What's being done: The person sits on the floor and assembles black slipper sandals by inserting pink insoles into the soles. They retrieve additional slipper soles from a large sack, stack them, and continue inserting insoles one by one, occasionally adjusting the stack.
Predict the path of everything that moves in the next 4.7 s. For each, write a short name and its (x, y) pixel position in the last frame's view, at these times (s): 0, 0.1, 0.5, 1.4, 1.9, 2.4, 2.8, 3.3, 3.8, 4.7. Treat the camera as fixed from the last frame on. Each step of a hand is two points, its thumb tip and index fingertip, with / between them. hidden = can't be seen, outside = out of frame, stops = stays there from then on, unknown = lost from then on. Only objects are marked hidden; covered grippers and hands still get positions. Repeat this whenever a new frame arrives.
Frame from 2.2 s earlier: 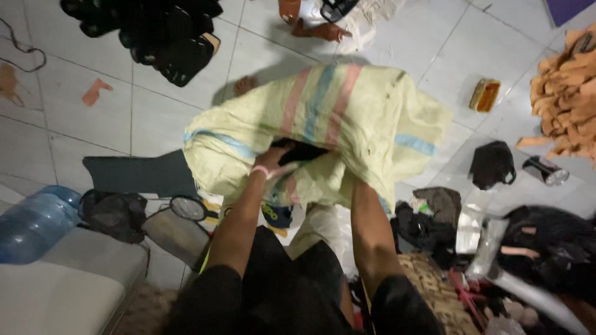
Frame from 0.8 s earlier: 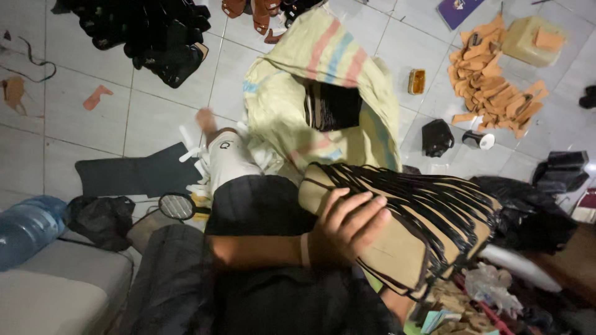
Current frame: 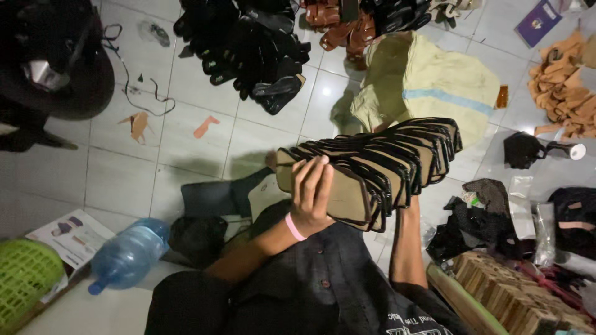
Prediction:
pale yellow striped woven sack: (424, 86) (424, 86) (424, 86) (424, 86) (424, 86) (424, 86) (424, 86) (424, 86) (402, 94) (379, 115)
large stack of black insoles with tan backs: (372, 169) (364, 159) (365, 63) (310, 98) (293, 114) (298, 126) stops
dark brown insole: hidden hidden hidden hidden (277, 104) (305, 107) (343, 117) (373, 135) (408, 54) hidden
cream insole: hidden hidden hidden (370, 163) (370, 163) (375, 167) (380, 162) (367, 149) (407, 94) hidden
left hand: (350, 200)/(327, 164) (340, 193)/(313, 155) (332, 139)/(307, 85) (300, 120)/(298, 105) (284, 106)/(273, 94) (306, 104)/(305, 94) (344, 113)/(349, 98) (365, 116)/(372, 108) (336, 99)/(338, 92) (317, 138)/(319, 120)
right hand: (410, 161)/(403, 148) (399, 159)/(393, 146) (361, 149)/(373, 129) (302, 126)/(314, 133) (306, 140)/(325, 140) (368, 166)/(379, 176) (378, 164)/(384, 172) (357, 147)/(362, 144) (403, 91)/(413, 80) (410, 87)/(424, 79)

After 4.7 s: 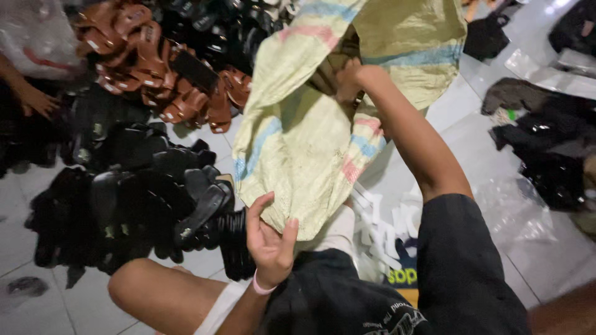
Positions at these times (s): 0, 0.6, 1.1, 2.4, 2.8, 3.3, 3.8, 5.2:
pale yellow striped woven sack: (331, 102) (314, 110) (287, 155) (285, 164) (286, 146) (287, 148) (284, 155) (273, 221)
large stack of black insoles with tan backs: (237, 244) (237, 244) (237, 244) (237, 244) (237, 244) (237, 244) (237, 244) (264, 240)
left hand: (289, 220)/(268, 195) (249, 207)/(234, 184) (275, 246)/(269, 211) (213, 261)/(226, 205) (200, 218)/(206, 174) (221, 247)/(229, 197) (229, 198)/(210, 175) (259, 244)/(230, 231)
right hand: (333, 79)/(338, 62) (388, 121)/(393, 63) (350, 79)/(358, 61) (335, 114)/(342, 108) (339, 113)/(346, 109) (348, 130)/(346, 121) (414, 151)/(434, 134) (291, 238)/(312, 221)

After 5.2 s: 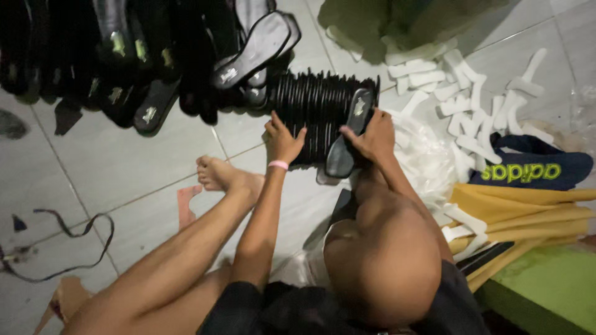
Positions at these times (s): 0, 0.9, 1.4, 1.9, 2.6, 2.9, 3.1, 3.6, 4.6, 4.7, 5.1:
large stack of black insoles with tan backs: (319, 119) (329, 114) (323, 117) (320, 116) (334, 120) (353, 115) (354, 109) (348, 100) (354, 98) stops
single black insole: (351, 132) (462, 116) (439, 133) (413, 128) hidden hidden hidden hidden hidden hidden hidden
clear plastic bag of white pieces: (424, 154) (424, 154) (424, 154) (424, 154) (424, 154) (424, 154) (424, 154) (424, 154) (424, 154) (424, 154) (407, 185)
left hand: (305, 129)/(269, 108) (355, 153)/(351, 130) (367, 166)/(373, 137) (363, 164)/(364, 133) (305, 137)/(273, 119) (325, 128)/(291, 105) (325, 118)/(292, 95) (325, 112)/(288, 90) (336, 109)/(291, 87) (335, 108)/(288, 84) (337, 110)/(289, 77)
right hand: (347, 127)/(377, 108) (464, 117)/(488, 116) (456, 139)/(491, 135) (439, 144)/(435, 143) (358, 124)/(368, 112) (372, 119)/(382, 111) (376, 112)/(386, 102) (367, 109)/(375, 90) (336, 169)/(335, 152) (328, 171)/(324, 154) (341, 190)/(331, 171)

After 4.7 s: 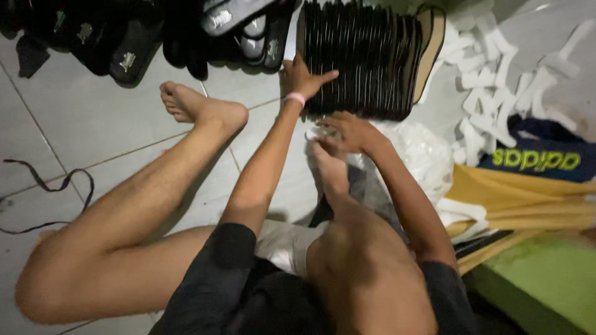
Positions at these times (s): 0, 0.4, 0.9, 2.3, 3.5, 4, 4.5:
large stack of black insoles with tan backs: (365, 61) (363, 62) (368, 64) (380, 58) (380, 58) (380, 58) (387, 56)
clear plastic bag of white pieces: (417, 163) (410, 166) (443, 160) (444, 141) stops
small stack of black insoles: hidden hidden hidden (264, 92) (225, 120) (208, 120) (201, 116)
left hand: (342, 72)/(291, 39) (344, 74)/(293, 31) (344, 75)/(296, 36) (268, 112)/(260, 97) (243, 125)/(201, 127) (235, 134)/(190, 121) (241, 136)/(201, 128)
right hand: (327, 142)/(324, 123) (339, 163)/(330, 141) (409, 149)/(400, 141) (272, 119)/(282, 92) (276, 99)/(300, 68) (278, 100)/(301, 68) (322, 75)/(352, 42)

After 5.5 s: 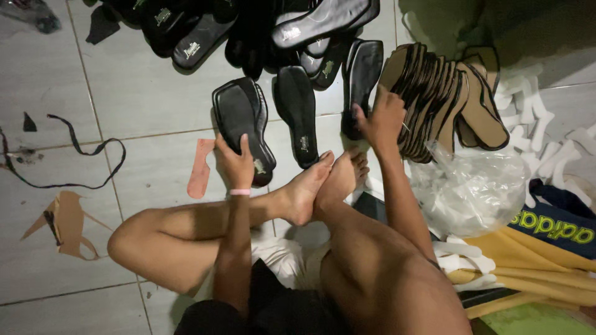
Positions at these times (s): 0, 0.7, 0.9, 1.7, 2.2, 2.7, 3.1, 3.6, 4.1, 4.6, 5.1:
single black insole: (297, 114) (297, 114) (288, 98) (297, 119) (297, 119) (297, 119) hidden hidden hidden hidden hidden
handful of black insoles: hidden hidden hidden hidden hidden (375, 83) (288, 134) (266, 141) (257, 153) (222, 156) (242, 160)
left hand: (248, 135)/(221, 132) (271, 136)/(233, 119) (306, 139)/(281, 114) (304, 203)/(295, 183) (278, 140)/(258, 123) (302, 149)/(284, 129) (306, 135)/(316, 131) (289, 148)/(285, 133) (278, 153)/(276, 139) (246, 155)/(239, 143) (261, 145)/(264, 136)
right hand: (350, 104)/(380, 80) (320, 126)/(345, 103) (309, 133)/(333, 110) (325, 110)/(360, 89) (371, 104)/(419, 82) (352, 115)/(388, 93) (311, 155)/(336, 114) (336, 132)/(358, 112) (306, 133)/(318, 109) (310, 121)/(314, 126) (291, 137)/(292, 131)

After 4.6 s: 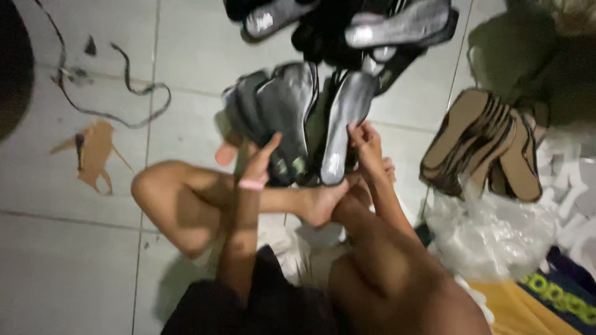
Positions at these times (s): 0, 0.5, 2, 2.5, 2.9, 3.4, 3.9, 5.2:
large stack of black insoles with tan backs: (482, 147) (482, 147) (482, 147) (482, 147) (484, 147) (504, 151) stops
small stack of black insoles: (300, 98) (300, 98) (300, 98) (296, 112) (293, 111) (285, 105) stops
handful of black insoles: (277, 121) (300, 128) (326, 135) (360, 113) (376, 99) stops
handful of black insoles: hidden hidden hidden hidden hidden (437, 116) (320, 134) (330, 133)
left hand: (278, 138)/(273, 126) (294, 133)/(299, 126) (328, 152)/(296, 116) (310, 135)/(274, 100) (292, 131)/(259, 102) (344, 159)/(333, 130) (319, 151)/(319, 136) (328, 155)/(325, 135)
right hand: (346, 125)/(349, 131) (325, 134)/(328, 129) (356, 138)/(345, 132) (364, 118)/(379, 106) (440, 135)/(496, 155) (407, 145)/(459, 129) (328, 169)/(353, 119) (329, 165)/(364, 126)

